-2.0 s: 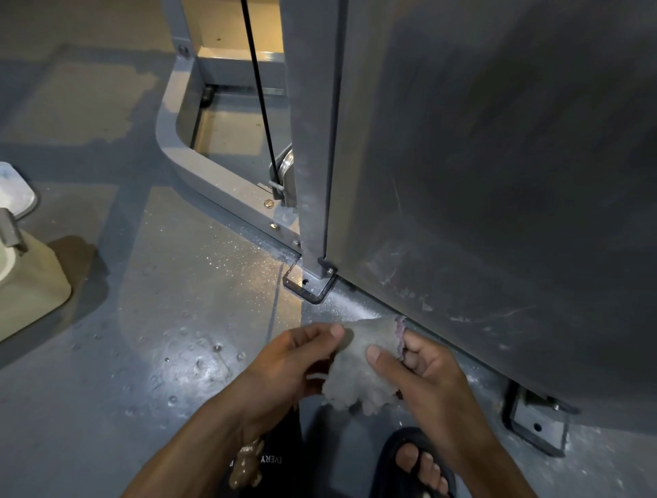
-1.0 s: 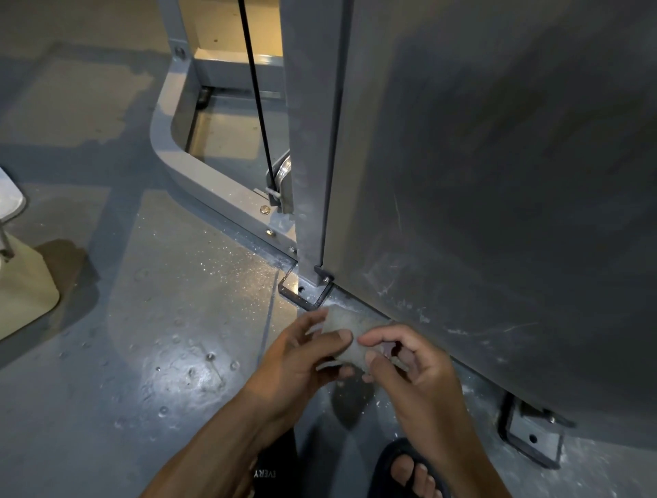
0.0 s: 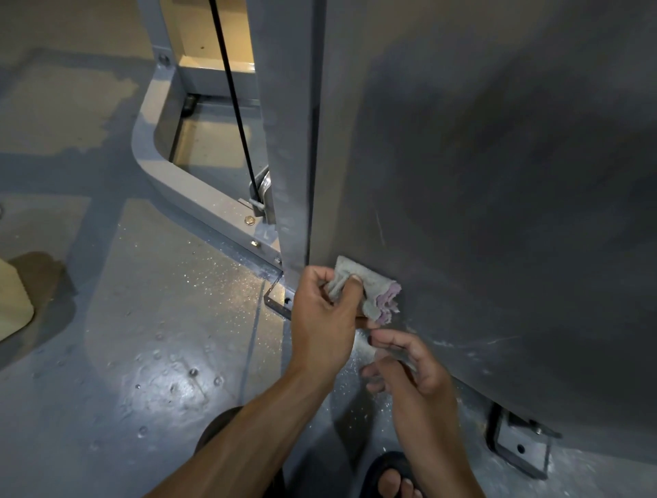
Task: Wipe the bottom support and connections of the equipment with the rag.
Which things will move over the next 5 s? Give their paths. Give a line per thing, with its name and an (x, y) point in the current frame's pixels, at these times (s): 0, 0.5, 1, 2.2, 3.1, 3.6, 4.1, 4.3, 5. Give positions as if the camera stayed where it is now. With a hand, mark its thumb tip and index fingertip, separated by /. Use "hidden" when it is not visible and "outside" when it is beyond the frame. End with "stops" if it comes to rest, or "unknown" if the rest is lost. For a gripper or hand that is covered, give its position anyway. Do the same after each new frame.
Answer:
gray rag with purple edge: (364, 290) (351, 296) (353, 292) (340, 315) (330, 302) (333, 288) (330, 279) (361, 256) (388, 309)
left hand: (353, 280)/(344, 286) (340, 287)/(331, 292) (346, 279)/(332, 286) (331, 308)/(329, 306) (325, 286)/(321, 296) (329, 275)/(317, 277) (321, 268)/(312, 272) (349, 242)/(337, 249) (380, 299)/(370, 302)
right hand: (380, 352)/(372, 339) (385, 361)/(373, 351) (386, 357)/(373, 347) (376, 359)/(364, 348) (368, 367)/(357, 357) (370, 378)/(359, 367) (369, 389)/(357, 379) (364, 391)/(353, 384) (372, 386)/(360, 379)

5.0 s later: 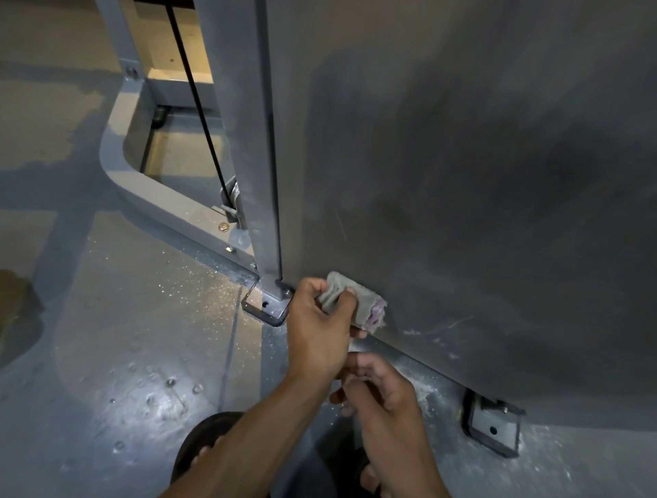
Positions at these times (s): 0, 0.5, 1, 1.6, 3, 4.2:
gray rag with purple edge: (356, 301) (353, 308) (378, 307) (414, 318) (501, 319) (520, 341)
left hand: (348, 292)/(339, 296) (354, 292)/(340, 299) (371, 294)/(357, 299) (405, 302)/(389, 310) (428, 272)/(448, 269) (422, 330)/(454, 272)
right hand: (344, 375)/(331, 368) (357, 374)/(344, 363) (361, 376)/(348, 367) (411, 376)/(403, 367) (512, 316)/(482, 334) (533, 338)/(497, 354)

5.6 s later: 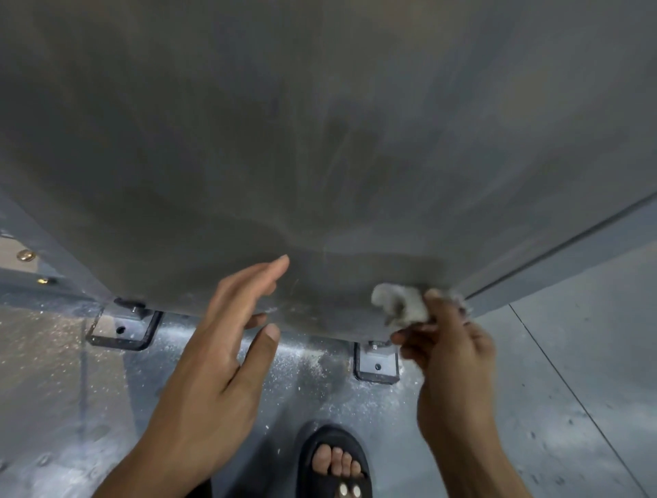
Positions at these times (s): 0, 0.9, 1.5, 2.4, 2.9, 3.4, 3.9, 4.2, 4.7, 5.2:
gray rag with purple edge: (411, 306) (391, 337) (367, 352) (360, 377) (371, 364) (358, 364) (360, 322) (351, 331) (346, 347) (341, 348)
left hand: (273, 324)/(288, 263) (264, 327)/(280, 267) (267, 341)/(286, 277) (277, 357)/(297, 295) (271, 355)/(292, 296) (267, 354)/(288, 295) (242, 347)/(269, 295) (243, 348)/(268, 296) (241, 347)/(264, 296) (238, 346)/(263, 295)
right hand: (429, 295)/(405, 316) (400, 332)/(385, 337) (373, 352)/(364, 352) (373, 362)/(355, 384) (380, 358)/(368, 374) (364, 363)/(355, 364) (368, 325)/(352, 335) (365, 330)/(347, 331) (354, 341)/(341, 345) (351, 348)/(341, 349)

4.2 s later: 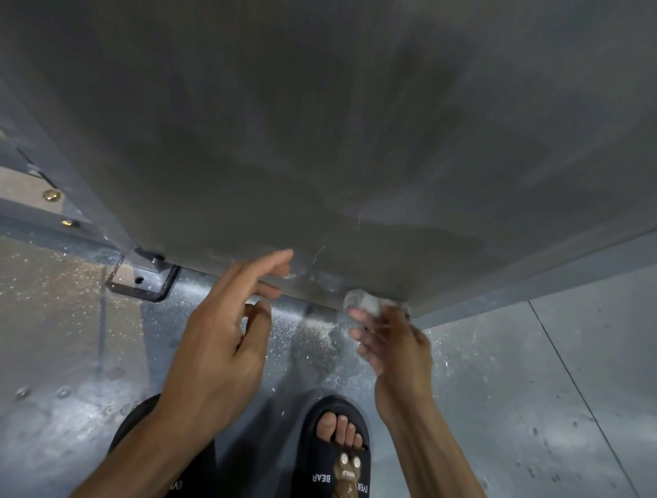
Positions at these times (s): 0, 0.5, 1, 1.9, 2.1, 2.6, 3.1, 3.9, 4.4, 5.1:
gray rag with purple edge: (371, 306) (361, 322) (355, 324) (351, 325) (346, 323) (367, 315) (335, 309) (349, 289) (326, 318) (329, 293)
left hand: (263, 309)/(295, 258) (261, 308)/(290, 258) (258, 306)/(289, 256) (254, 310)/(285, 256) (249, 312)/(278, 254) (246, 313)/(273, 255) (247, 319)/(272, 259) (242, 319)/(268, 260) (240, 320)/(268, 261) (232, 313)/(263, 254)
right hand: (386, 307)/(366, 306) (370, 317)/(356, 320) (365, 325)/(354, 324) (358, 323)/(347, 327) (348, 324)/(341, 326) (379, 311)/(357, 326) (340, 301)/(328, 308) (351, 291)/(336, 290) (329, 316)/(323, 315) (334, 292)/(321, 295)

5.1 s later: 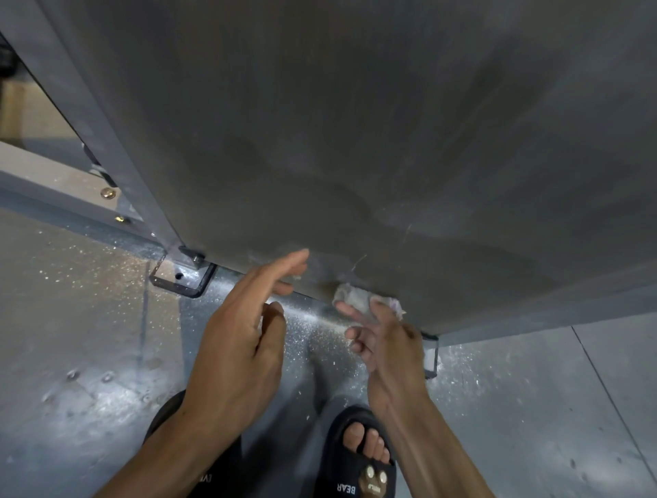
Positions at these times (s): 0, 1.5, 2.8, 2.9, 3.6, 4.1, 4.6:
gray rag with purple edge: (364, 302) (373, 257) (299, 290) (303, 271) (283, 235) (262, 231) (243, 262)
left hand: (272, 316)/(307, 261) (257, 299)/(279, 231) (238, 294)/(249, 222) (230, 290)/(238, 218) (171, 272)/(165, 189) (168, 281)/(164, 199) (171, 285)/(171, 203)
right hand: (370, 300)/(357, 303) (380, 258)/(358, 261) (308, 282)/(298, 278) (312, 275)/(298, 269) (290, 243)/(277, 240) (269, 241)/(257, 239) (247, 267)/(236, 265)

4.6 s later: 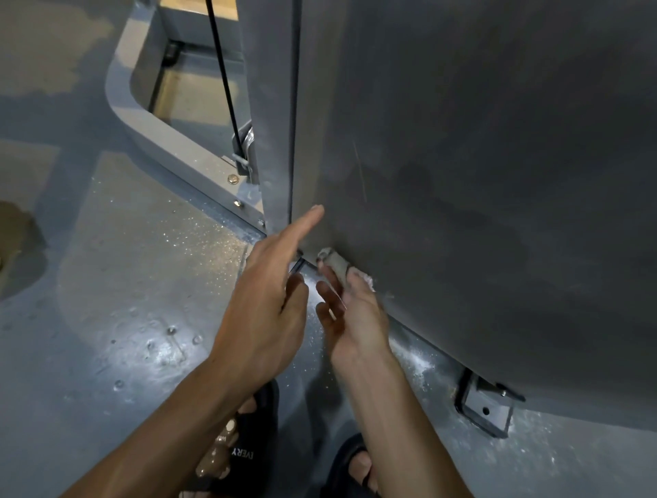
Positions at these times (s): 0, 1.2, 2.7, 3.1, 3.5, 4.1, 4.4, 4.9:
gray rag with purple edge: (341, 269) (331, 279) (368, 305) (428, 342) (392, 317) (408, 339) (457, 372) (476, 383)
left hand: (293, 281)/(316, 207) (292, 285)/(319, 219) (295, 296)/(324, 233) (297, 294)/(324, 235) (305, 295)/(336, 240) (317, 305)/(352, 259) (319, 309)/(355, 262) (327, 320)/(368, 274)
right hand: (345, 274)/(334, 270) (334, 283)/(323, 274) (376, 300)/(368, 317) (442, 346)/(418, 361) (401, 321)/(388, 322) (408, 343)/(405, 340) (448, 381)/(449, 371) (478, 392)/(484, 381)

